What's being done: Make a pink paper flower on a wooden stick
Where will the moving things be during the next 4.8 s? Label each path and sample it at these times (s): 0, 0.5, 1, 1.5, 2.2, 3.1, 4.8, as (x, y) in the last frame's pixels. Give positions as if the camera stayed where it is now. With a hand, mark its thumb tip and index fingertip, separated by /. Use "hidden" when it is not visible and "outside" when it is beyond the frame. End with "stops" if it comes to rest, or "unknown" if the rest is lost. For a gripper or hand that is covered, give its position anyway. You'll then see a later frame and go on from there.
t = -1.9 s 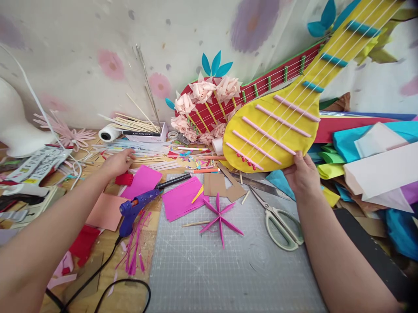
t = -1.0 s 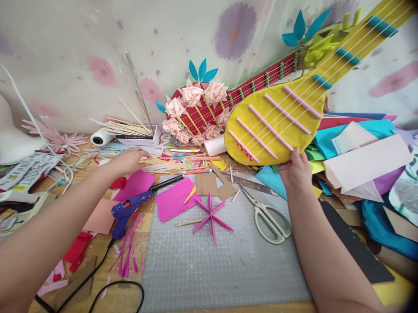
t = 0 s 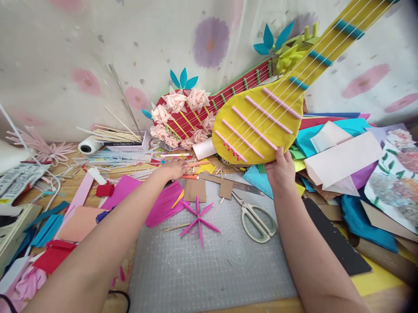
yellow paper lute: (280, 103) (278, 102) (276, 103) (274, 103) (245, 114) (238, 119) (242, 117)
left hand: (188, 168)/(186, 161) (185, 168)/(181, 161) (178, 161)/(180, 156) (176, 165)/(178, 164) (188, 192)/(193, 193) (102, 192)/(105, 191) unknown
right hand: (280, 148)/(279, 143) (279, 148)/(277, 142) (278, 149)/(275, 142) (278, 149)/(274, 142) (257, 155)/(253, 147) (250, 158)/(250, 153) (253, 158)/(249, 152)

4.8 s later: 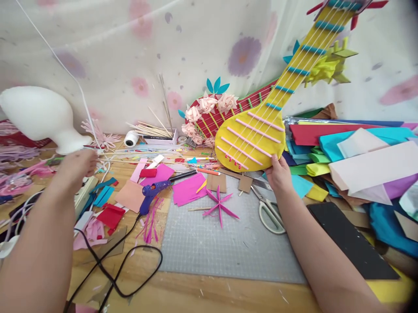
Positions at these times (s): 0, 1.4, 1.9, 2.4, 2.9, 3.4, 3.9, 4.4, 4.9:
yellow paper lute: (268, 117) (223, 111) stops
thin wooden stick: hidden (215, 180) (235, 190) (243, 195) (274, 179) (273, 160) (273, 143) (265, 150) (268, 139)
thin wooden stick: hidden (195, 184) (205, 188) (210, 191) stops
light blue paper sheet: (297, 184) (297, 184) (297, 184) (297, 184) (293, 180) (291, 152) hidden hidden hidden
right hand: (275, 155)/(272, 150) (225, 186)/(224, 183) (239, 196)/(241, 198) (244, 199)/(240, 193) (291, 189)/(283, 185) (285, 172)/(284, 163) (284, 158)/(286, 153) (274, 160)/(275, 153) (274, 144)/(279, 138)

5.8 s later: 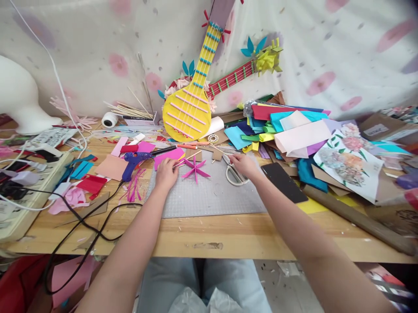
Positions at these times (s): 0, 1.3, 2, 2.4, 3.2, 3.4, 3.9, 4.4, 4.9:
thin wooden stick: (223, 153) (212, 157) (211, 170) (219, 178) (219, 177) (218, 177) (218, 176) (218, 176) (221, 173)
thin wooden stick: (186, 159) (173, 153) stops
left hand: (179, 167)/(180, 164) (171, 161)/(171, 165) (185, 174)/(187, 167) (184, 173)/(186, 165) (194, 178)/(196, 173) (194, 181)/(196, 174) (193, 178)/(196, 172) (193, 178)/(197, 173) (175, 170)/(172, 169)
right hand: (229, 156)/(230, 164) (218, 161)/(217, 161) (206, 169)/(209, 172) (201, 174)/(202, 175) (199, 175)/(200, 173) (200, 177)/(201, 176) (201, 178)/(196, 174) (204, 177)/(195, 172) (210, 172)/(207, 168)

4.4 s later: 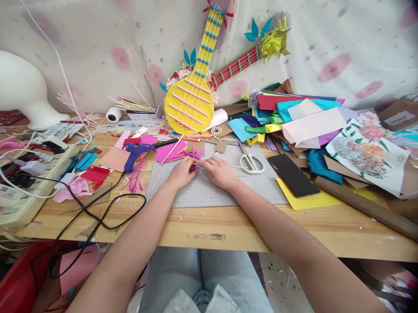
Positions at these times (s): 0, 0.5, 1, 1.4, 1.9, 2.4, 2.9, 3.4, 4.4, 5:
thin wooden stick: (221, 167) (224, 164) (225, 153) (225, 144) (223, 143) (230, 137) (230, 149) (226, 164) stops
thin wooden stick: (172, 150) (174, 148) (174, 149) (170, 149) (172, 151) (151, 124) hidden hidden hidden hidden
left hand: (195, 170)/(199, 164) (176, 161)/(174, 161) (166, 157)/(163, 157) (161, 159)/(161, 158) (168, 161)/(166, 161) (144, 129)/(141, 123) (185, 159)/(188, 151) (204, 175)/(195, 163) (196, 175)/(201, 171) (196, 174)/(200, 171)
right hand: (206, 168)/(196, 162) (213, 163)/(210, 160) unknown

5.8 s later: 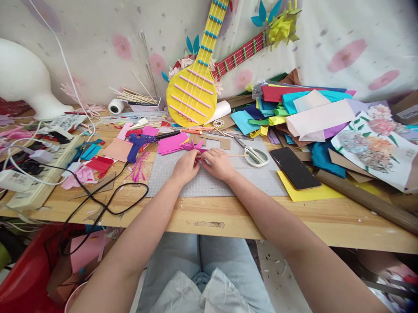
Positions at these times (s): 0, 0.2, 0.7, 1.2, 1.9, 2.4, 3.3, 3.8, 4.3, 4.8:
left hand: (197, 163)/(201, 156) (198, 162)/(201, 154) (198, 161)/(201, 155) (198, 161)/(202, 156) (197, 159)/(203, 150) (197, 160)/(200, 149) (202, 158)/(196, 149) (203, 158)/(197, 150) (200, 158)/(198, 153) (201, 157)/(200, 157)
right hand: (203, 161)/(201, 160) (203, 159)/(202, 160) (204, 158)/(203, 160) (205, 159)/(203, 159) (205, 158)/(202, 158) (208, 158)/(206, 158) (209, 153)/(208, 153) (201, 157)/(209, 157) stops

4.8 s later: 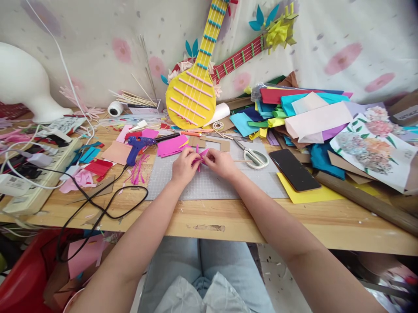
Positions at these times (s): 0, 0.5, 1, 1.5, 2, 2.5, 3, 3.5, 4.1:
pink paper flower: (199, 157) (198, 157) (197, 157) (198, 158) (198, 158) (198, 159) (200, 155) (201, 153) (200, 146)
left hand: (201, 160)/(200, 159) (200, 161)/(198, 160) (200, 161)/(198, 162) (200, 161)/(198, 159) (199, 160)/(197, 162) (201, 160)/(197, 160) (199, 160)/(198, 158) (198, 162)/(199, 160) (199, 148)/(200, 153)
right hand: (204, 158)/(206, 160) (204, 159)/(202, 157) (201, 161)/(200, 159) (202, 160)/(202, 160) (204, 160)/(203, 159) (203, 160)/(202, 160) (206, 155)/(204, 157) (209, 151)/(206, 153) (203, 155)/(201, 155)

